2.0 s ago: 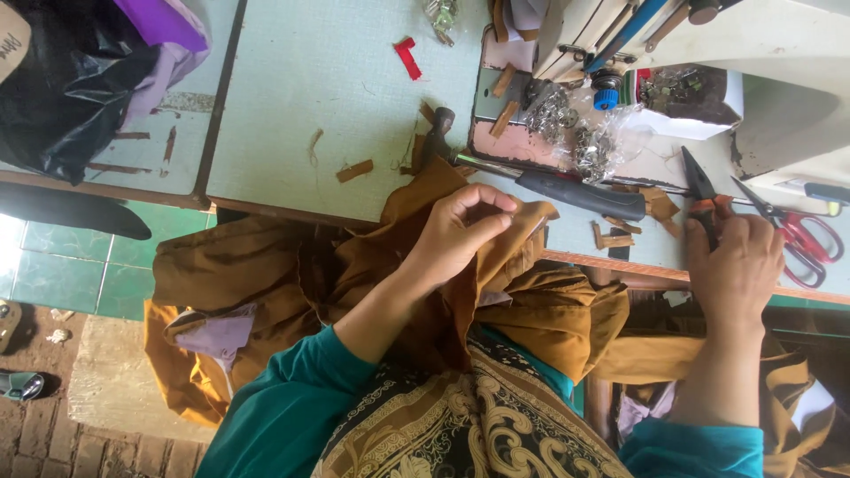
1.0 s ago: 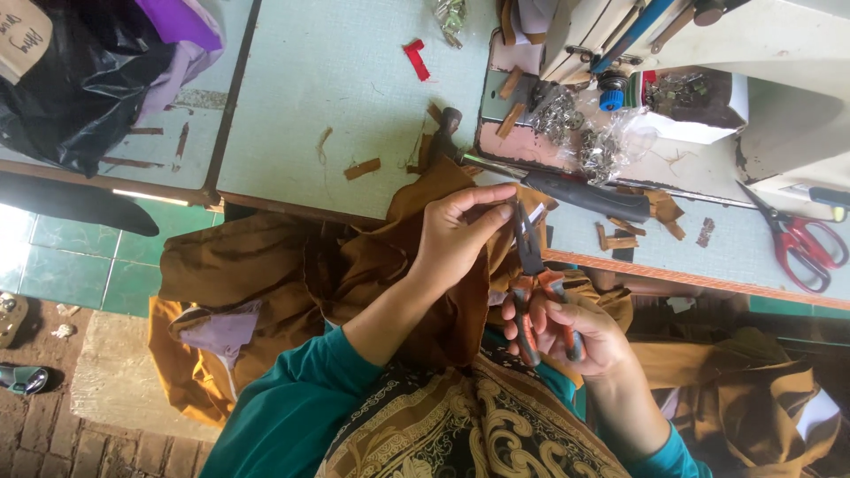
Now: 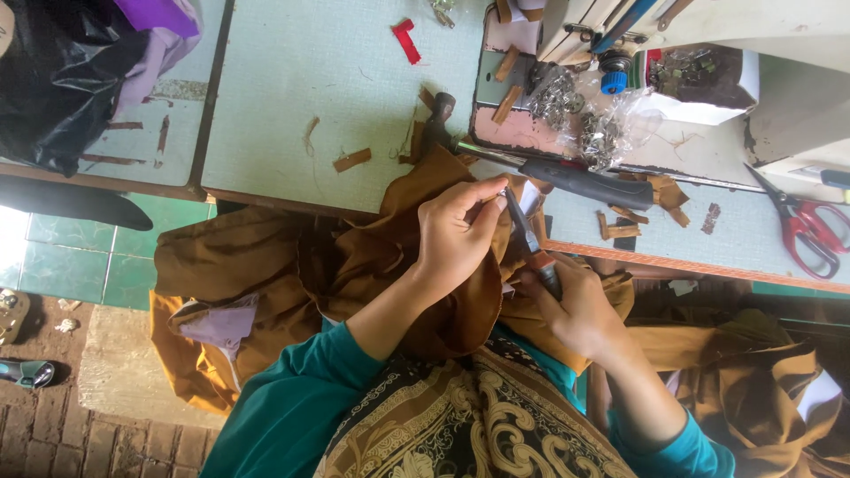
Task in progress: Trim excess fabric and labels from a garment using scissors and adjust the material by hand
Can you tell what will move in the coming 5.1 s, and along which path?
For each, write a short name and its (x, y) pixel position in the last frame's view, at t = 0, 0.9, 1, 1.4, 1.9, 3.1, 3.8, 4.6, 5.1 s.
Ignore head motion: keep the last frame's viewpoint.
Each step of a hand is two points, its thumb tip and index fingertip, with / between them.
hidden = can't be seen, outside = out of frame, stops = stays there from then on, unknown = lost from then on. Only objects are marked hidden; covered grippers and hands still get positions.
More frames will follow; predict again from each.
orange-handled pliers: (537, 255) (557, 250) (558, 250) (560, 248) (543, 252) (727, 219) (714, 192) stops
left hand: (498, 197)/(505, 179) (506, 202)/(511, 177) (508, 203)/(514, 176) (507, 201)/(522, 179) (507, 198)/(527, 185) (517, 213)/(521, 201) (508, 195)/(518, 181) (497, 200)/(497, 176) (501, 242)/(503, 211)
right hand: (524, 284)/(529, 285) (546, 278)/(567, 276) (542, 275)/(564, 272) (545, 268)/(566, 262) (525, 276)/(545, 279) (704, 237)/(734, 246) (590, 227)/(582, 226) (524, 225)/(512, 211) (522, 227)/(517, 215)

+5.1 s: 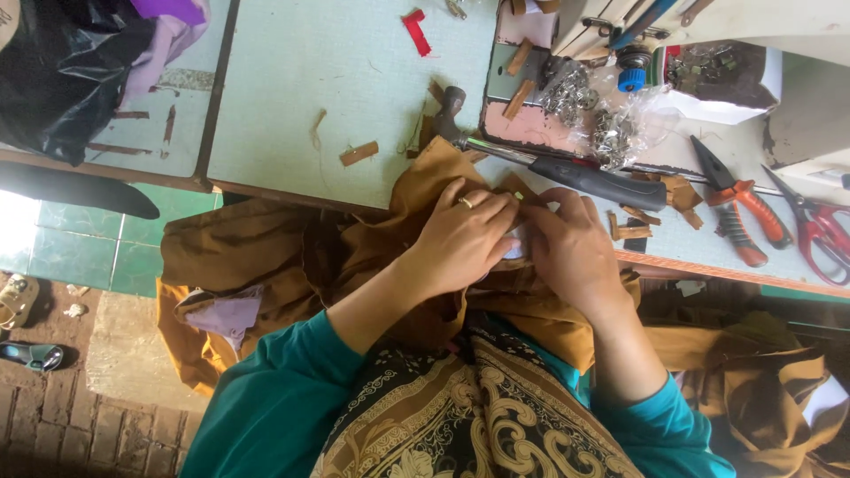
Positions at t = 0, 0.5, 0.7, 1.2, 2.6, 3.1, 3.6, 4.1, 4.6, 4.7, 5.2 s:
black-handled hammer: (545, 166) (549, 162) (558, 160) (637, 256) (628, 242) (632, 245) (636, 250) (629, 250) (653, 217) (640, 206) (570, 164)
left hand: (512, 241)/(515, 210) (520, 261)/(516, 198) (515, 259)/(518, 197) (513, 262)/(513, 201) (507, 239)/(507, 214) (501, 239)/(506, 209) (502, 242)/(505, 210) (505, 242)/(506, 210) (527, 202)/(504, 198) (520, 202)/(511, 179) (525, 230)/(519, 231)
right hand: (534, 226)/(528, 214) (504, 153)/(497, 139) (503, 144)/(508, 136) (599, 244)/(600, 237) (589, 222)/(583, 200) (585, 218)/(572, 197) (582, 223)/(570, 186) (580, 227)/(575, 205) (607, 199)/(610, 202) (593, 187)/(576, 142) (512, 148)/(500, 133)

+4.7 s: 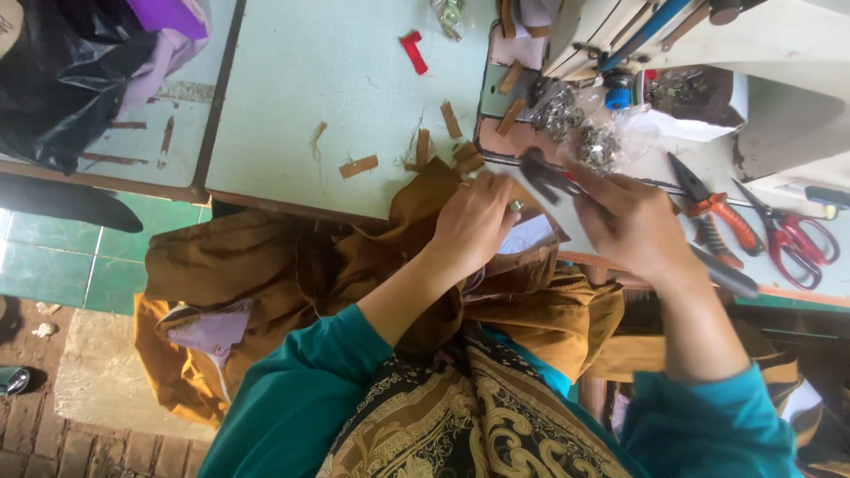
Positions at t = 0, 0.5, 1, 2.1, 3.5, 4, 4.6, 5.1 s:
black-handled hammer: (627, 216) (561, 178) (554, 182) stops
brown trousers: (462, 279) (460, 280) (471, 279) (481, 276) (488, 276) (488, 280) (487, 281) (434, 282)
left hand: (513, 214)/(505, 192) (521, 240)/(515, 241) (515, 214)/(506, 235) (534, 242)/(540, 254) (538, 264)/(541, 267) (547, 266)/(548, 271) (536, 250)/(545, 248) (402, 208)/(399, 202)
right hand: (584, 198)/(568, 157) (506, 163)/(495, 148) (562, 202)/(560, 188) (557, 270)/(560, 270) (559, 294)/(557, 270) (559, 287)/(562, 270) (551, 283)/(555, 245) (543, 319)/(530, 284)

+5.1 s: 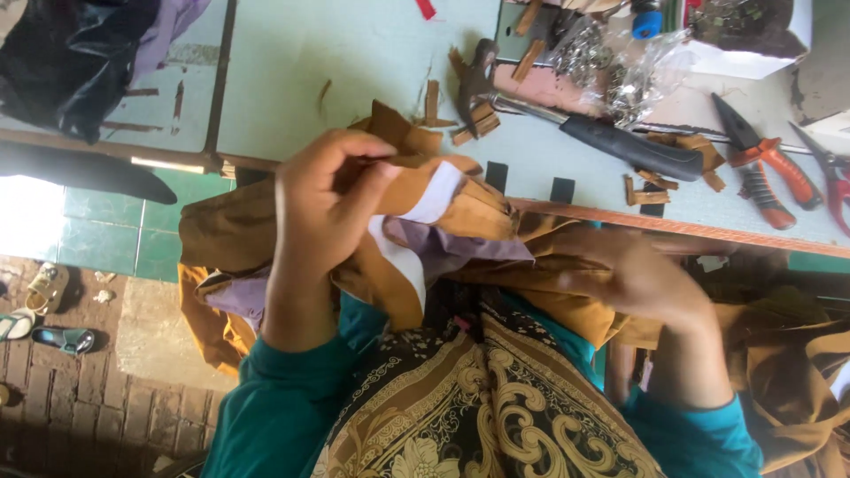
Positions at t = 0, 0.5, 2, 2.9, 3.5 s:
brown trousers: (432, 239) (385, 241) (43, 382) hidden hidden
brown trousers: (790, 369) (790, 369) (790, 369) (798, 366) (809, 435)
left hand: (396, 161)/(392, 155) (210, 166)/(201, 165) outside (491, 288)/(501, 270) (582, 302)/(602, 287)
right hand: (557, 281)/(544, 246) (536, 253)/(525, 231) (478, 296)/(462, 251) (820, 385)/(843, 418) (810, 397)/(811, 401)

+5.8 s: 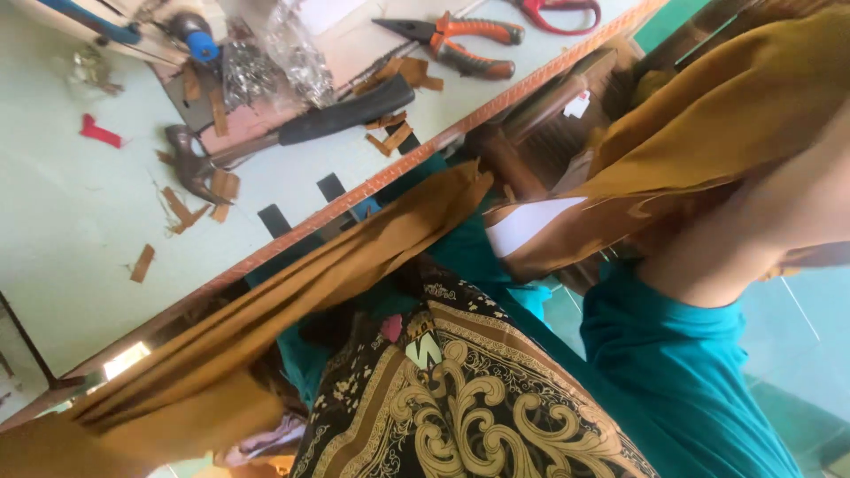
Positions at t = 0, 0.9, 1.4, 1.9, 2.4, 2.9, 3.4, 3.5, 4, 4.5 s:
brown trousers: (584, 199) (294, 373) (269, 353) (155, 361) (251, 288) (187, 380) (192, 359) (256, 310) (259, 298) (225, 284)
left hand: (285, 263)/(252, 241) (149, 388)/(166, 344) unknown

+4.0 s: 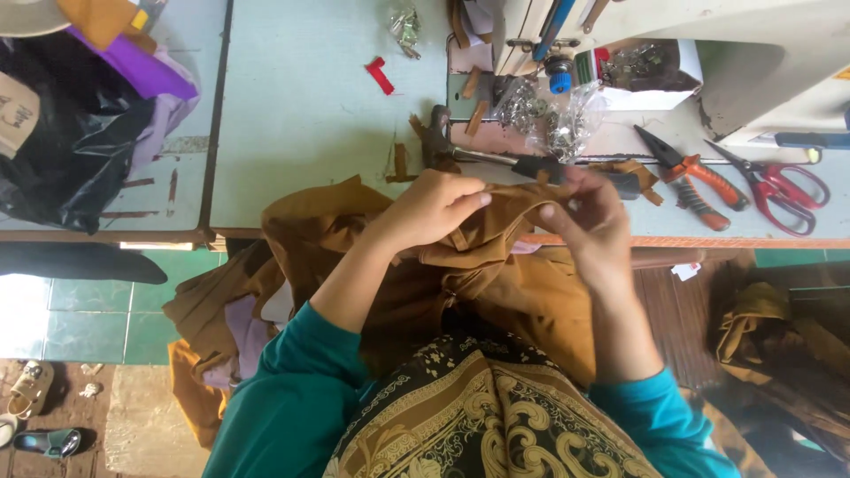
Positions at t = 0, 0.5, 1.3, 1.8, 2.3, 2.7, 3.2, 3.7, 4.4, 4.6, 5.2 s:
red-handled scissors: (768, 187) (768, 187) (768, 187) (808, 203) (573, 280) (558, 248) (573, 234) (587, 255) (545, 209) (563, 194) (525, 279)
brown trousers: (445, 266) (449, 243) (461, 263) (453, 267) (453, 272) (452, 271) (457, 272) (459, 272) (435, 276) (430, 273) (418, 274)
left hand: (482, 203)/(468, 218) (454, 156)/(445, 161) (456, 193)/(466, 194) (490, 170)/(484, 178) (494, 180)/(498, 176) (495, 182)/(501, 177) (499, 183)/(501, 182) (518, 229)/(504, 219) (492, 184)/(487, 191) (488, 212)/(484, 205) (464, 186)/(468, 188)
right hand: (539, 213)/(563, 179) (525, 218)/(522, 204) (741, 187)/(737, 173) (808, 235)/(821, 200) (593, 287)/(555, 291) (577, 238)/(532, 266) (585, 232)/(552, 249) (546, 265)/(576, 245) (500, 233)/(522, 217) (512, 215)/(531, 203) (549, 276)/(497, 299)

